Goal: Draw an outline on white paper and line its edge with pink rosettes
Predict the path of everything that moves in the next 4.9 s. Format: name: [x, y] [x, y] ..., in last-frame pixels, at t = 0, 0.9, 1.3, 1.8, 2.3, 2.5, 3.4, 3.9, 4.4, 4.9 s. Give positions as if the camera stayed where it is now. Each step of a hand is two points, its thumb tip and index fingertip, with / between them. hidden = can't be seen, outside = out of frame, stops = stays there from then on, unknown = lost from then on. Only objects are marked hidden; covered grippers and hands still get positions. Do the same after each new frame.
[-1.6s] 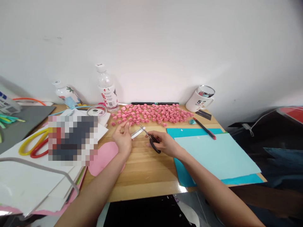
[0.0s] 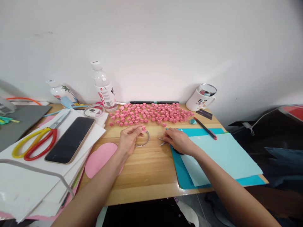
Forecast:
small black-handled scissors: [167, 142] [178, 139] stops
right hand: [165, 137]/[166, 140] [147, 134]/[148, 137] [147, 133]/[151, 133] [147, 131]/[150, 132] [148, 132]/[147, 135] [148, 133]/[145, 135] [146, 133]/[147, 136] [149, 133]/[150, 136] [149, 136]/[149, 135] [151, 131]/[147, 132]

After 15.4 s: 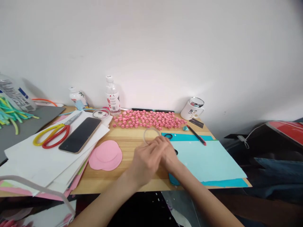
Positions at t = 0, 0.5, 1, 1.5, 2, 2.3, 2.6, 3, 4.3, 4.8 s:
small black-handled scissors: [169, 139] [169, 139] [169, 139] [169, 139] [169, 139] [169, 139] hidden hidden [208, 149] [208, 153]
glossy white sheet: [51, 154] [51, 154] [51, 154] [65, 158] [64, 164] [76, 177] [151, 154] [150, 147] [153, 121] [155, 104]
black smartphone: [80, 134] [80, 134] [82, 131] [79, 130] [72, 129] [75, 131] [77, 134] stops
yellow and red scissors: [57, 132] [57, 132] [57, 132] [47, 136] [39, 139] [43, 139] [52, 133] stops
left hand: [158, 151]/[168, 144] [102, 130]/[96, 120] [93, 131]/[75, 118] [88, 129]/[64, 111] [82, 127]/[53, 110] [86, 130]/[58, 113] [89, 132]/[64, 118] [127, 133]/[131, 132] [129, 121]/[126, 120] [127, 122]/[123, 114]

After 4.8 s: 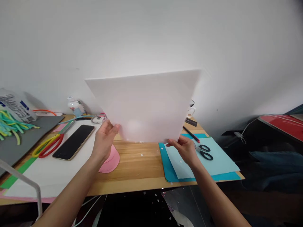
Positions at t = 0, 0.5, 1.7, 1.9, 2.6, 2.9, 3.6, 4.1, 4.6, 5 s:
glossy white sheet: [144, 107] [140, 126] [147, 155] [150, 161] [154, 177] [144, 168] stops
black and red pen: [191, 134] [191, 134] [191, 134] [191, 134] [191, 134] [191, 134] [191, 134] [188, 131] [199, 123] [182, 160]
right hand: [169, 140]/[168, 141] [169, 161]/[162, 153] unknown

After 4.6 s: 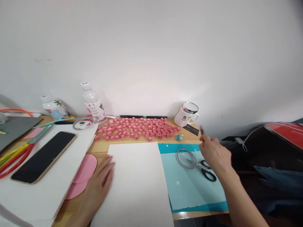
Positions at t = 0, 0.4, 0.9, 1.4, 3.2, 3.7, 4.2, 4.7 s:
glossy white sheet: [134, 185] [135, 187] [139, 193] [141, 190] [139, 185] stops
black and red pen: [203, 133] [180, 184] [178, 189] [184, 182] hidden hidden [178, 164] [147, 151]
left hand: [113, 172]/[115, 164] [103, 169]/[107, 160] [101, 171]/[102, 162] [108, 174]/[110, 162] [112, 175]/[116, 164] [113, 174]/[118, 160] [108, 174]/[109, 160] [112, 153]/[115, 153]
right hand: [205, 143]/[201, 140] [170, 179]/[174, 179] [168, 181]/[168, 181] [172, 172]/[166, 165] unknown

